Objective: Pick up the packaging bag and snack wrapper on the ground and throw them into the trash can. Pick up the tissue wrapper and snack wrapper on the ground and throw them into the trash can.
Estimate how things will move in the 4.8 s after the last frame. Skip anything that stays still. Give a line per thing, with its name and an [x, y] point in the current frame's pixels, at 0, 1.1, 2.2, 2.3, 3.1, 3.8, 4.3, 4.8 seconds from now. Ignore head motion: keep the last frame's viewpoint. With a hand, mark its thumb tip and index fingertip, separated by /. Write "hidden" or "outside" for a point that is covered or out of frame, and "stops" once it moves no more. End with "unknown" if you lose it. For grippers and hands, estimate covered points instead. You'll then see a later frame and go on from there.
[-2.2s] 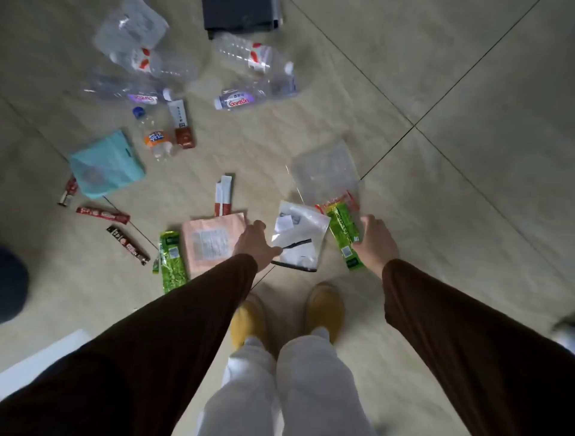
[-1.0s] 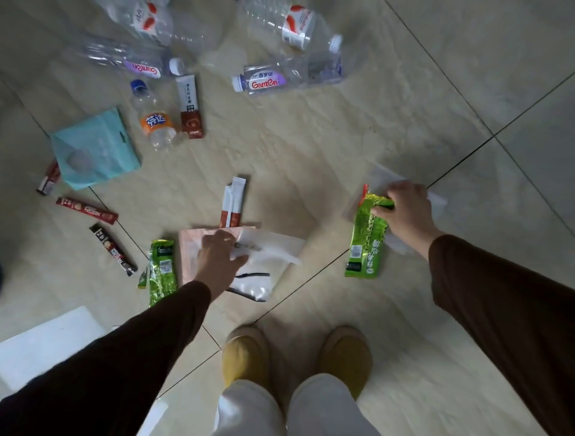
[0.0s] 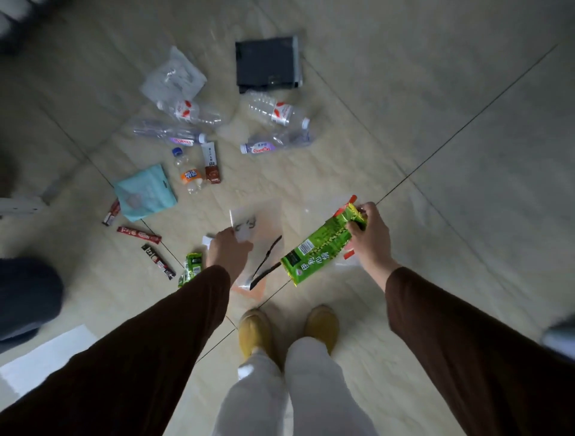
white packaging bag with black strip: [256, 247] outside outside outside hidden hidden hidden hidden
pink packaging bag: [254, 286] outside outside outside hidden hidden hidden hidden
green snack wrapper: [323, 245] outside outside outside hidden hidden hidden hidden
clear plastic bag: [334, 225] outside outside outside hidden hidden hidden hidden
left hand: [251, 244]/[241, 240] outside outside outside outside outside [258, 127]/[237, 122] [200, 270]/[185, 260]
right hand: [352, 221]/[356, 212] outside outside outside outside outside [282, 65]/[268, 62] [228, 199]/[216, 191]

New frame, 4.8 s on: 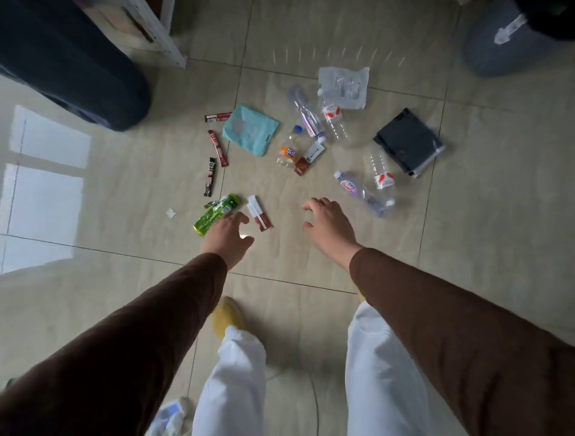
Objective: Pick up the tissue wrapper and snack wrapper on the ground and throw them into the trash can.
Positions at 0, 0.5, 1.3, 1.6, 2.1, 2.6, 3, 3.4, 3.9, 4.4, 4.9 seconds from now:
green snack wrapper: [216, 214] [216, 214] [216, 201] [208, 185] [208, 190] [211, 169] [212, 173] [211, 186] [215, 193] [318, 190] [445, 154]
white and red sachets: [260, 213] [260, 213] [243, 185] [215, 146] [233, 153] [247, 127] [245, 153] [244, 172] [292, 194] [436, 219] [559, 163]
dark coffee stick wrapper: [210, 177] [210, 177] [210, 177] [209, 173] [207, 165] [214, 143] [217, 149] [216, 162] [223, 160] hidden hidden
red coffee stick wrapper: [217, 148] [217, 148] [217, 148] [217, 148] [231, 140] [238, 121] [245, 146] [242, 166] [300, 187] [451, 210] outside
teal tissue wrapper: [251, 129] [251, 129] [251, 129] [251, 129] [251, 129] [243, 130] [240, 158] [238, 176] [271, 188] [417, 206] [545, 148]
left hand: [251, 238]/[246, 221] [203, 228]/[199, 210] [213, 193]/[211, 193] [206, 176]/[201, 177] [209, 182]/[208, 181] [213, 160]/[212, 157] [216, 166]/[215, 164] [215, 178]/[213, 176] [219, 183]/[219, 181] [326, 179]/[325, 171] [456, 141]/[450, 133]
right hand: [309, 221]/[306, 207] [255, 224]/[258, 214] [242, 191]/[247, 192] [216, 152]/[223, 151] [231, 161]/[236, 161] [247, 134]/[252, 131] [255, 156]/[256, 146] [253, 173]/[256, 168] [284, 195]/[290, 195] [430, 227]/[434, 222] [559, 170]/[562, 162]

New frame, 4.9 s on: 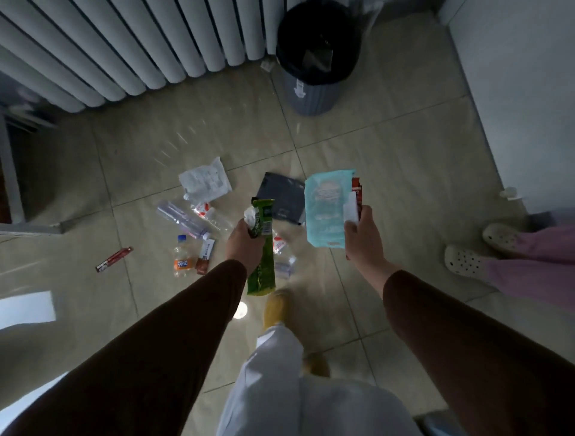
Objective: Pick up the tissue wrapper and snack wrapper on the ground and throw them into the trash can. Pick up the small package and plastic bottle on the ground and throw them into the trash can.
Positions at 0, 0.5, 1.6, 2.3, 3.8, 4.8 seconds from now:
green snack wrapper: [261, 246] [321, 154] [318, 30] hidden hidden hidden
white and red sachets: [352, 209] [399, 108] [325, 29] hidden hidden hidden
red coffee stick wrapper: [358, 196] [428, 63] outside hidden hidden hidden
teal tissue wrapper: [329, 209] [382, 105] outside [325, 18] hidden hidden
red coffee stick wrapper: [114, 259] [114, 259] [114, 259] [114, 259] [114, 259] [124, 253]
left hand: [261, 234]/[257, 226] [319, 143]/[316, 139] [321, 22]/[303, 36] [285, 113]/[276, 103] [118, 291]/[113, 277] [105, 264]/[105, 253]
right hand: [350, 220]/[352, 208] [400, 118]/[397, 111] [330, 17]/[338, 10] [329, 85]/[323, 83] [171, 263]/[173, 249] [199, 253]/[211, 250]

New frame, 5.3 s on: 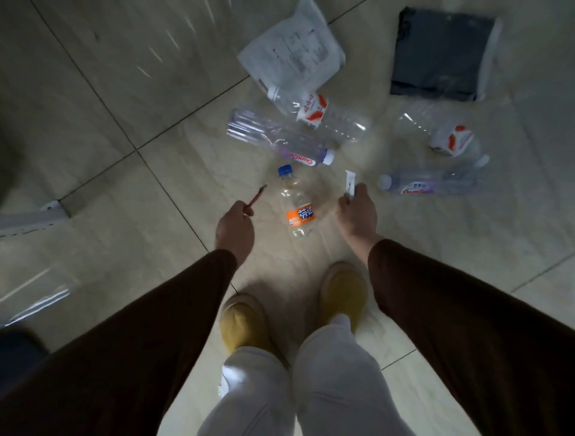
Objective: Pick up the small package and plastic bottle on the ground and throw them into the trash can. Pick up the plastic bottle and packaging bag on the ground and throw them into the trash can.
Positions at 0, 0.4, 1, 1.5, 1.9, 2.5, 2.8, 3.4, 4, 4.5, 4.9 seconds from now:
red coffee stick wrapper: [255, 198] [283, 186] [296, 201] [494, 103] outside outside outside outside hidden hidden hidden
white and brown sachet: [350, 184] [427, 171] hidden hidden hidden hidden hidden hidden hidden hidden hidden
small orange-label Fanta bottle: [296, 203] [301, 205] [317, 225] [538, 164] outside outside outside outside hidden hidden hidden
purple-label Ganten bottle: [429, 184] [428, 186] [405, 213] [532, 223] outside outside outside outside outside outside hidden
left hand: [243, 215]/[251, 215] [319, 205]/[286, 201] [339, 222]/[316, 220] outside/[552, 157] outside outside outside outside outside outside outside
right hand: [343, 198]/[347, 199] [430, 196]/[436, 174] [412, 217]/[429, 201] outside outside outside outside outside outside outside outside

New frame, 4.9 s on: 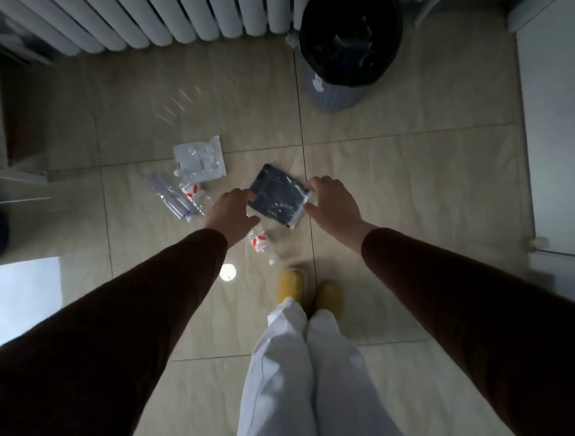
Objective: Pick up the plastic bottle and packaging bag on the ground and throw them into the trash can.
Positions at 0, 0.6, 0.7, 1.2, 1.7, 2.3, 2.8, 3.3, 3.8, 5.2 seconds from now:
clear red-label bottle: [193, 192] [193, 192] [193, 192] [193, 192] [193, 192] [201, 193] [165, 201] [182, 198] [214, 169] [215, 191]
clear red-label bottle: [260, 241] [260, 241] [260, 241] [260, 241] [260, 241] [252, 227] [219, 222] [225, 219] [264, 194] [257, 218]
purple-label Ganten bottle: [172, 198] [172, 198] [172, 198] [172, 198] [172, 198] [172, 198] [172, 198] [167, 193] [206, 159] [205, 181]
white printed packaging bag: [199, 160] [199, 160] [199, 160] [199, 160] [199, 160] [199, 160] [199, 160] [199, 160] [195, 170] [190, 194]
black packaging bag: [279, 195] [279, 195] [279, 195] [279, 195] [279, 195] [279, 195] [279, 195] [279, 195] [279, 195] [251, 213]
left hand: [259, 217]/[254, 197] [147, 256]/[150, 234] [133, 253]/[137, 232] [151, 217]/[156, 201] [185, 198]/[200, 188] [199, 203]/[208, 185] [176, 194]/[168, 196] [190, 198]/[182, 193] [215, 168]/[216, 165] [217, 188]/[219, 188]
right hand: [308, 202]/[307, 188] [209, 250]/[217, 233] [198, 251]/[207, 234] [221, 232]/[234, 221] [240, 240]/[258, 228] [240, 233]/[259, 225] [205, 222]/[225, 216] [212, 217]/[232, 214] [251, 190]/[278, 182] [244, 211]/[271, 206]

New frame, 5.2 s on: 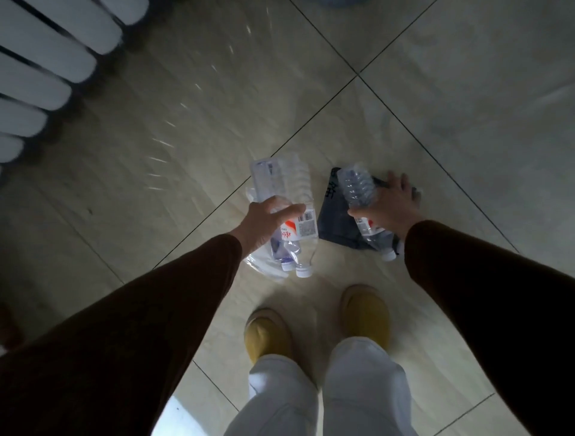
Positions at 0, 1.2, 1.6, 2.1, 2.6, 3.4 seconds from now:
clear red-label bottle: [298, 214] hidden hidden outside hidden hidden
clear red-label bottle: [367, 211] outside hidden outside hidden outside
purple-label Ganten bottle: [273, 211] hidden hidden outside hidden hidden
white printed packaging bag: [264, 245] outside outside outside outside outside
black packaging bag: [355, 211] outside outside outside hidden outside

